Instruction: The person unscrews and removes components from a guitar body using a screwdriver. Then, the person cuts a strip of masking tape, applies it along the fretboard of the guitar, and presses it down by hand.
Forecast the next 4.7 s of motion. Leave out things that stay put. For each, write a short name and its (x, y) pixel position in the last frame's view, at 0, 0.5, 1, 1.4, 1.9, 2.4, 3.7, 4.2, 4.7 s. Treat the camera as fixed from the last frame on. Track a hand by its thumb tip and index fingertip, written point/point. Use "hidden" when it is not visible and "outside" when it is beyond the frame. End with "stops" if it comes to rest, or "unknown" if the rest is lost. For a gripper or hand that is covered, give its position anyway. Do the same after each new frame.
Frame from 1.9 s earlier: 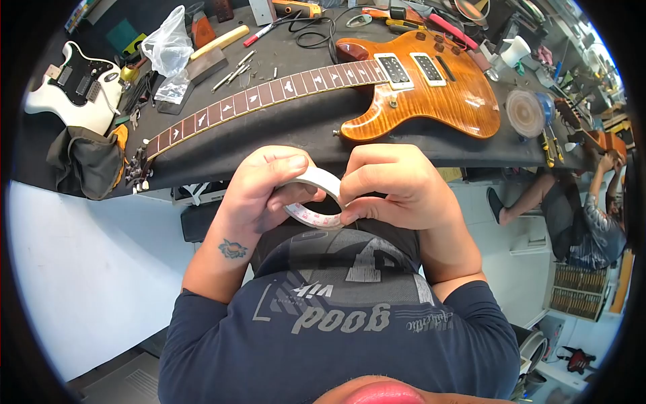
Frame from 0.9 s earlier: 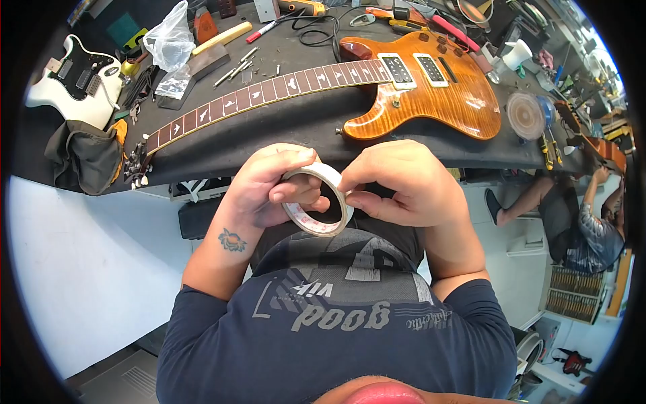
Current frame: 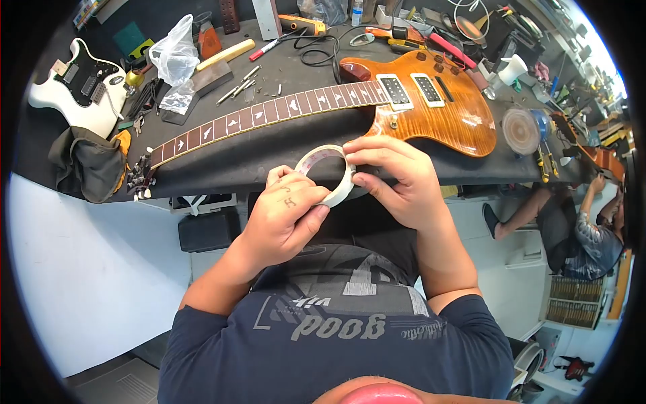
roll of white masking tape: (324, 176) (314, 170) (290, 154) (221, 144) (144, 166) (133, 172) (229, 77) (230, 137) (212, 63)
strip of white masking tape: hidden hidden hidden (312, 124) (262, 132) (251, 134) (327, 166) (380, 179) (321, 116)
left hand: (323, 209)/(327, 199) (318, 203)/(316, 195) (296, 185)/(296, 176) (225, 170)/(221, 158) (152, 185)/(146, 179) (148, 180)/(145, 186) (261, 134)/(262, 110) (265, 162)/(270, 155) (258, 86)/(271, 55)
right hand: (356, 178)/(355, 157) (355, 179)/(363, 173) (354, 154)/(362, 150) (386, 107)/(390, 106) (389, 104)/(395, 106) (389, 102)/(397, 105) (297, 154)/(305, 110) (278, 167)/(275, 154) (353, 117)/(384, 80)

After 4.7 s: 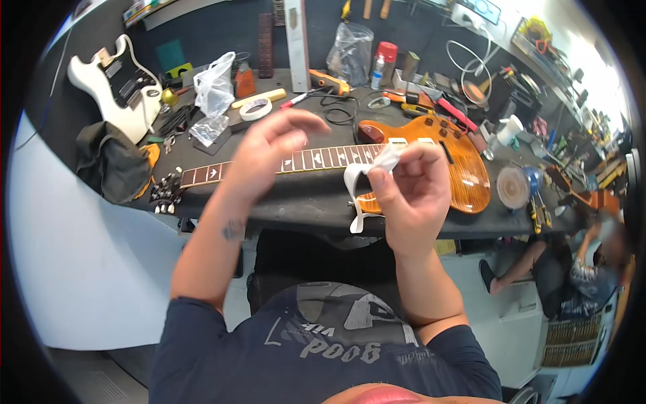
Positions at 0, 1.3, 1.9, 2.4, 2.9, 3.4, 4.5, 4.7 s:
strip of white masking tape: (351, 174) (330, 238) (327, 239) (326, 242) (378, 225) (324, 252) (366, 246) (361, 246)
left hand: (303, 141)/(313, 116) (339, 180)/(342, 188) (351, 191)/(347, 196) (351, 203)/(351, 206) (363, 223)/(361, 236) (347, 215)/(353, 237) (368, 211)/(380, 226) (366, 208)/(374, 227)
right hand: (373, 177)/(397, 152) (396, 195)/(386, 187) (376, 222)/(372, 219) (385, 228)/(402, 224) (403, 212)/(430, 191) (402, 199)/(421, 176) (408, 197)/(435, 161) (411, 197)/(443, 161)

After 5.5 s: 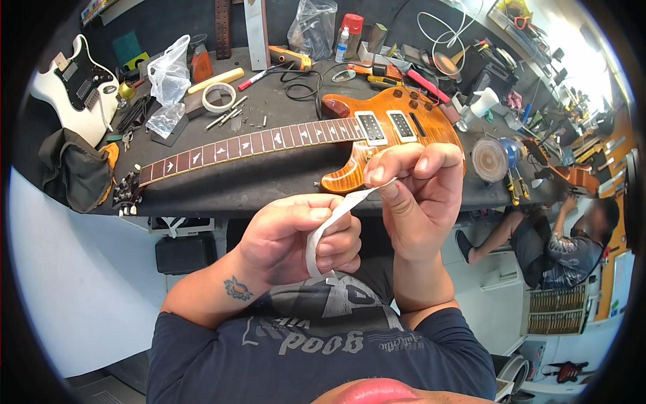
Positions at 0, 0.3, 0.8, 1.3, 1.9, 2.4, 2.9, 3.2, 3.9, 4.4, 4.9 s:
strip of white masking tape: (314, 239) (312, 246) (316, 238) (332, 211) (280, 183) (237, 168) (233, 163) stops
left hand: (323, 202)/(317, 232) (324, 213)/(318, 241) (324, 219)/(320, 243) (318, 221)/(307, 227) (217, 210)/(219, 210) (141, 196)/(139, 191) (141, 188)/(139, 188) (142, 185)/(139, 187) (137, 184)/(130, 176) (142, 186)/(139, 181) (147, 184)/(139, 184)
right hand: (383, 185)/(422, 169) (389, 192)/(407, 178) (394, 196)/(405, 180) (361, 209)/(364, 181) (373, 146)/(376, 145) (360, 141)/(365, 144) stops

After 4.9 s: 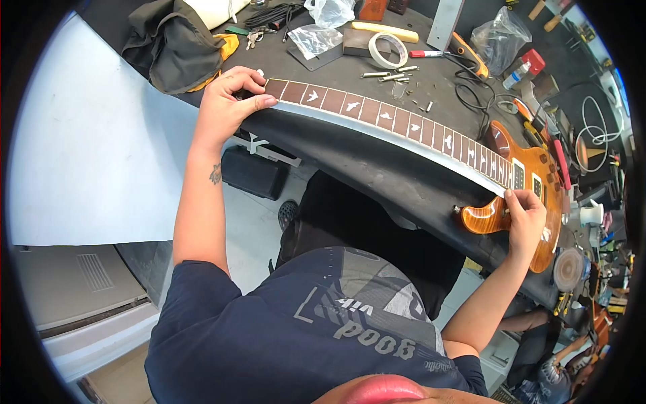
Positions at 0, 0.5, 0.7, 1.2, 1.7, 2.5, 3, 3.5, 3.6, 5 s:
strip of white masking tape: (390, 137) (389, 137) (391, 137) (391, 137) (393, 140) (394, 141) (398, 142) (403, 149) (402, 149) (397, 148)
left hand: (272, 102)/(260, 96) (267, 100)/(258, 96) (268, 100)/(260, 95) (282, 103)/(261, 95) (296, 105)/(281, 82) (321, 109)/(307, 79) (316, 111)/(308, 87) (313, 108)/(304, 84) (314, 109)/(305, 85) (317, 109)/(305, 79)
right hand: (509, 191)/(508, 196) (511, 192)/(510, 197) (512, 193)/(509, 198) (512, 193)/(510, 198) (509, 194)/(509, 198) (510, 194)/(509, 198) (512, 196)/(512, 200) (514, 220)/(517, 224) (512, 215)/(515, 220) (507, 212)/(512, 218)

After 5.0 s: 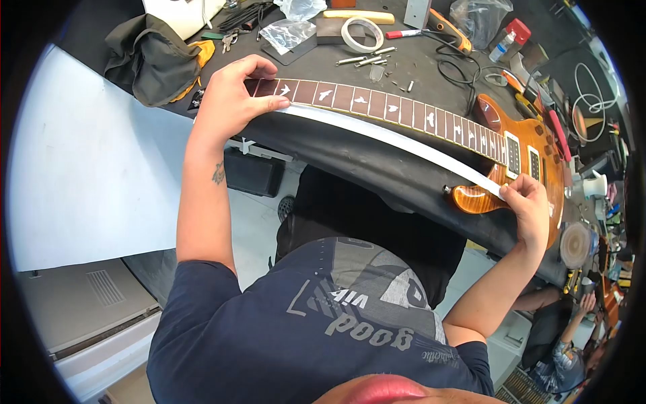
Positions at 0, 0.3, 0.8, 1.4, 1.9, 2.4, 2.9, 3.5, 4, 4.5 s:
strip of white masking tape: (374, 131) (375, 131) (380, 132) (376, 128) (376, 126) (378, 126) (380, 126) (386, 127) (389, 127) (394, 129)
left hand: (288, 103)/(274, 75) (298, 103)/(280, 75) (295, 105)/(278, 78) (299, 102)/(285, 78) (315, 105)/(308, 79) (315, 107)/(311, 80) (340, 109)/(338, 85) (359, 111)/(360, 94) (357, 113)/(360, 97) (350, 112)/(357, 91)
right hand: (504, 188)/(509, 195) (505, 187)/(511, 196) (513, 192)/(516, 199) (509, 180)/(512, 187) stops

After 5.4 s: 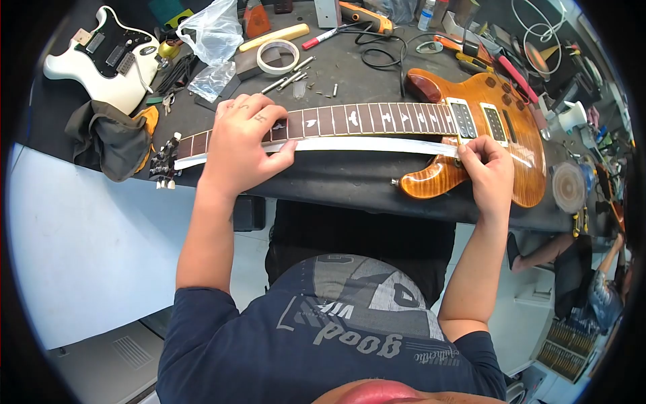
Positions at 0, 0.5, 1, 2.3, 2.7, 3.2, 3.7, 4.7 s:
strip of white masking tape: (314, 143) (314, 146) (317, 146) (326, 141) (337, 139) (367, 138) (392, 137) (308, 145)
left hand: (285, 144)/(281, 120) (283, 143)/(271, 120) (283, 140)/(272, 120) (309, 136)/(294, 119) (321, 135)/(308, 118) (349, 135)/(346, 124) (377, 133)/(373, 126) (421, 132)/(422, 116)
right hand: (460, 146)/(464, 155) (469, 169)/(474, 174) (473, 178)/(480, 179) (461, 146)/(464, 151) (460, 143)/(462, 149) (458, 142)/(461, 146) stops

